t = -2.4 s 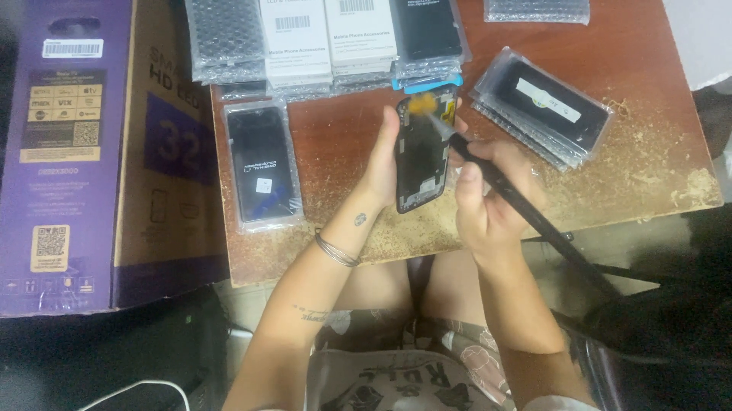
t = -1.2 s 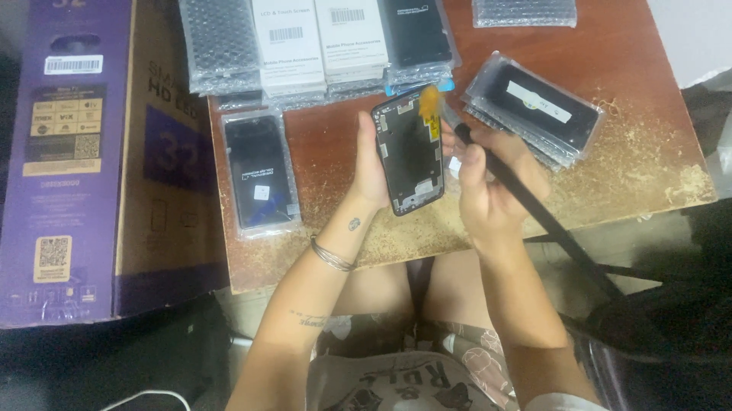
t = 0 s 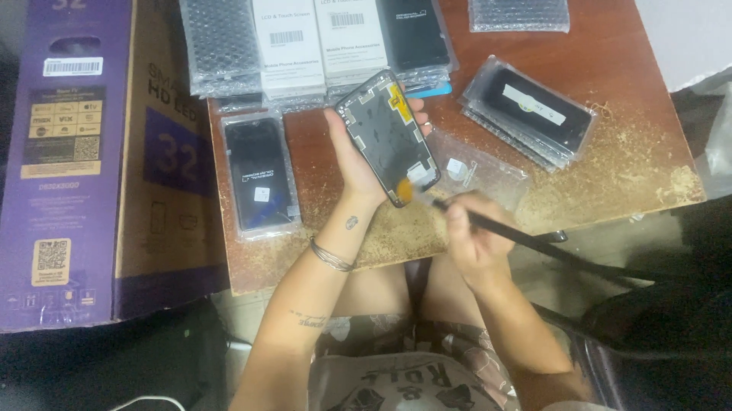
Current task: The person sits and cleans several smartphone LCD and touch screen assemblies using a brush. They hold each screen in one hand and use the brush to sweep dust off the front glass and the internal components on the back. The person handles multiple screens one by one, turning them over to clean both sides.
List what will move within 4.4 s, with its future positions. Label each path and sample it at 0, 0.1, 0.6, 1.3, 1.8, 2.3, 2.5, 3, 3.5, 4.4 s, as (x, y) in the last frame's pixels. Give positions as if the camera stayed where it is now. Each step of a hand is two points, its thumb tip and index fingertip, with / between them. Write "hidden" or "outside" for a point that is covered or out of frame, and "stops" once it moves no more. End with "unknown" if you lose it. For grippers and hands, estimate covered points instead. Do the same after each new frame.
long black brush with orange bristles: (528, 240) (501, 235) (521, 209) (505, 215) (528, 200) (544, 183) (529, 231) (512, 257) (518, 218) (501, 244)
phone screen frame with silver back and yellow tab: (388, 138) (388, 139) (406, 151) (420, 164) (420, 167) (419, 165) (407, 154) (393, 140) (397, 146) (405, 139)
left hand: (327, 111)/(400, 85) (327, 112)/(402, 89) (351, 110)/(433, 103) (394, 107)/(458, 118) (382, 109)/(453, 118) (385, 105)/(459, 119) (362, 102)/(440, 107) (334, 111)/(413, 98) (339, 115)/(421, 104) (370, 91)/(415, 82)
right hand: (451, 205)/(443, 202) (454, 196)/(450, 186) (449, 180)/(443, 176) (451, 168)/(445, 154) (473, 164)/(465, 149) (496, 153)/(489, 136) (473, 201)/(469, 214) (452, 229)/(441, 225) (473, 180)/(468, 174) (476, 194)/(487, 184)

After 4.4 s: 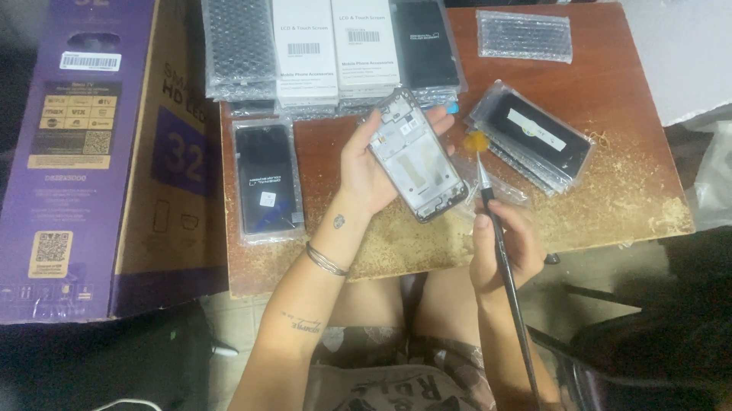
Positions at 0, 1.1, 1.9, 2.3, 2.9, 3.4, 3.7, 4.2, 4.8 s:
long black brush with orange bristles: (503, 263) (498, 243) (521, 239) (518, 269) (520, 251) (509, 256) (507, 257) (504, 265) (512, 228)
phone screen frame with silver back and yellow tab: (414, 155) (413, 165) (396, 152) (395, 149) (396, 151) (408, 159) (408, 157) (408, 157) (420, 163)
left hand: (384, 107)/(427, 102) (359, 120)/(429, 100) (330, 117)/(397, 90) (322, 120)/(388, 89) (326, 122)/(389, 92) (344, 119)/(414, 98) (345, 122)/(413, 96) (347, 126)/(411, 97) (364, 124)/(428, 98)
right hand: (481, 212)/(492, 204) (458, 190)/(447, 205) (479, 197)/(483, 214) (465, 227)/(457, 240) (492, 206)/(483, 218) (448, 214)/(457, 232) (462, 212)/(460, 225) (460, 216)/(457, 229) (480, 176)/(473, 184)

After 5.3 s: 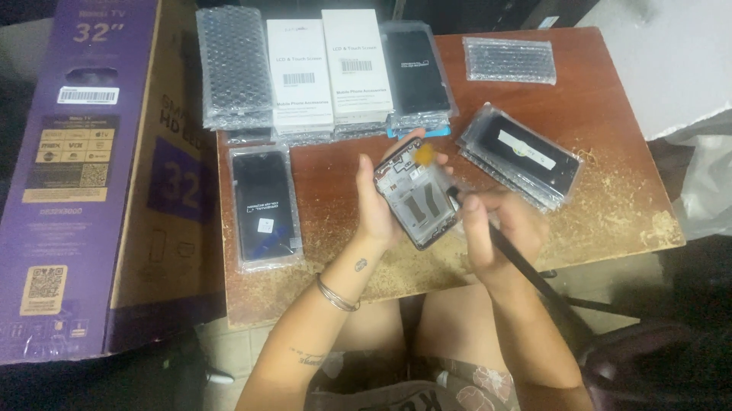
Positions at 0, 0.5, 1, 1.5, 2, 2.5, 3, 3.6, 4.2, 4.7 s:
long black brush with orange bristles: (501, 242) (518, 260) (573, 253) (517, 197) (511, 196) stops
phone screen frame with silver back and yellow tab: (417, 193) (406, 186) (373, 170) (353, 161) (363, 163) (370, 167) (374, 170) (440, 195) (419, 232) (264, 211)
clear plastic sleeve with small square sticker: (482, 213) (482, 213) (482, 213) (466, 214) (452, 210) (453, 216) (450, 220) (448, 204) (415, 237) (257, 221)
left hand: (359, 155)/(423, 130) (337, 153)/(399, 123) (295, 152)/(352, 108) (279, 155)/(330, 109) (295, 150)/(348, 112) (292, 154)/(358, 112) (307, 147)/(370, 121) (412, 167)/(436, 135) (405, 252)/(402, 216) (234, 277)/(211, 270)
right hand: (474, 198)/(467, 206) (496, 207)/(480, 214) (524, 233)/(516, 262) (480, 219)/(512, 205) (452, 250)/(478, 183) (447, 259)/(473, 200) (449, 260)/(470, 199) (431, 243)/(474, 189) (404, 266)/(427, 199) (330, 250)/(337, 205)

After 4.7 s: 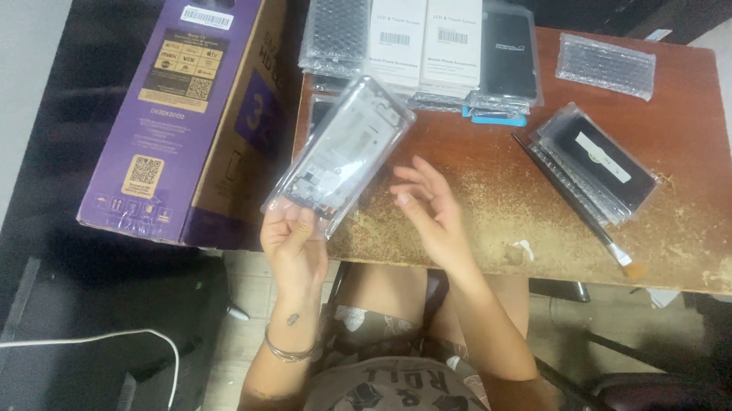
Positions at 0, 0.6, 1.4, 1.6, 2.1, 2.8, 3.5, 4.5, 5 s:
long black brush with orange bristles: (574, 205) (574, 205) (574, 204) (638, 238) (472, 165) (522, 195) (677, 198) (548, 219) (645, 315)
phone screen frame with silver back and yellow tab: (342, 153) (320, 140) (339, 147) (345, 151) stops
clear plastic sleeve with small square sticker: (339, 158) (320, 144) (338, 152) (344, 156) stops
left hand: (310, 201)/(293, 189) (321, 193)/(295, 180) (320, 194)/(300, 164) (350, 204)/(300, 161) (373, 209)/(358, 183) (373, 210)/(356, 184) (377, 213)/(360, 185) (348, 201)/(341, 197) (533, 181)/(545, 169)
right hand: (402, 198)/(415, 161) (501, 251)/(505, 233) (593, 238)/(603, 244) (589, 248)/(591, 244) (427, 147)/(432, 165) (499, 206)/(507, 222) (591, 223)/(595, 244) (494, 210)/(491, 228) (590, 279)/(577, 306)

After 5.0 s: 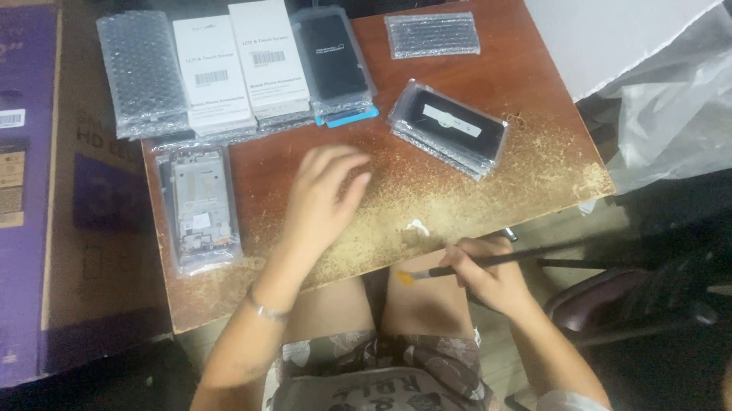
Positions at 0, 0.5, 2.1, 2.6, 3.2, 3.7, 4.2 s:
long black brush with orange bristles: (503, 258) (506, 153) (587, 97) (489, 136) (410, 229) (438, 251) (436, 237)
black phone screen assembly: (451, 121) (451, 123) (384, 132) (384, 137) (357, 154) (329, 138) (340, 144)
clear plastic sleeve with long white label: (451, 120) (452, 122) (519, 69) (448, 116) (430, 116) stops
left hand: (363, 176)/(369, 161) (402, 128)/(402, 108) (336, 127)/(343, 120) (335, 125)/(342, 121) (293, 132)/(384, 113) (263, 144)/(358, 92) (274, 144)/(369, 109)
right hand: (446, 246)/(448, 272) (473, 167)/(504, 120) (570, 116)/(604, 28) (462, 147)/(500, 106) (369, 236)/(387, 210) (421, 212)/(399, 218) (402, 209)/(379, 228)

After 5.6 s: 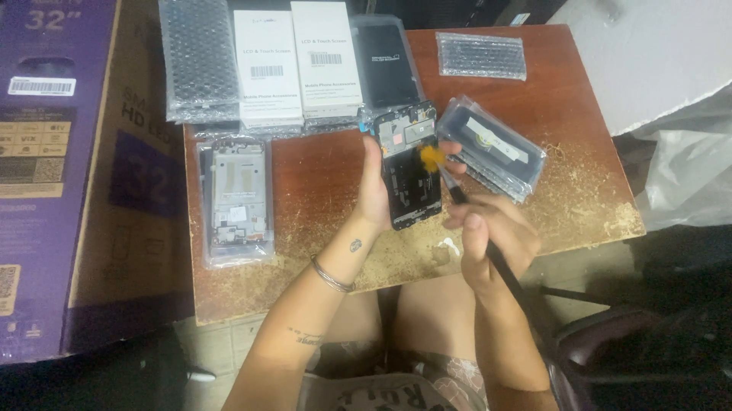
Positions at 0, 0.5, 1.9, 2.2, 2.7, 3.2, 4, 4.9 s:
long black brush with orange bristles: (499, 260) (502, 255) (496, 285) (571, 254) (553, 252) (575, 206) (513, 277) (567, 212)
black phone screen assembly: (409, 166) (411, 164) (409, 167) (411, 166) (405, 169) (414, 181) (386, 157) (437, 188)
left hand: (364, 144)/(456, 144) (366, 140)/(455, 144) (359, 133)/(448, 137) (408, 142)/(410, 151) (412, 137)/(405, 138) (422, 150)/(416, 145) (324, 123)/(386, 109) (472, 229)/(451, 144)
right hand: (473, 215)/(446, 217) (477, 211)/(441, 217) (474, 248)/(446, 253) (579, 229)/(534, 196) (504, 227)/(486, 251) (549, 159)/(513, 175) (503, 230)/(480, 229) (542, 151)/(514, 161)

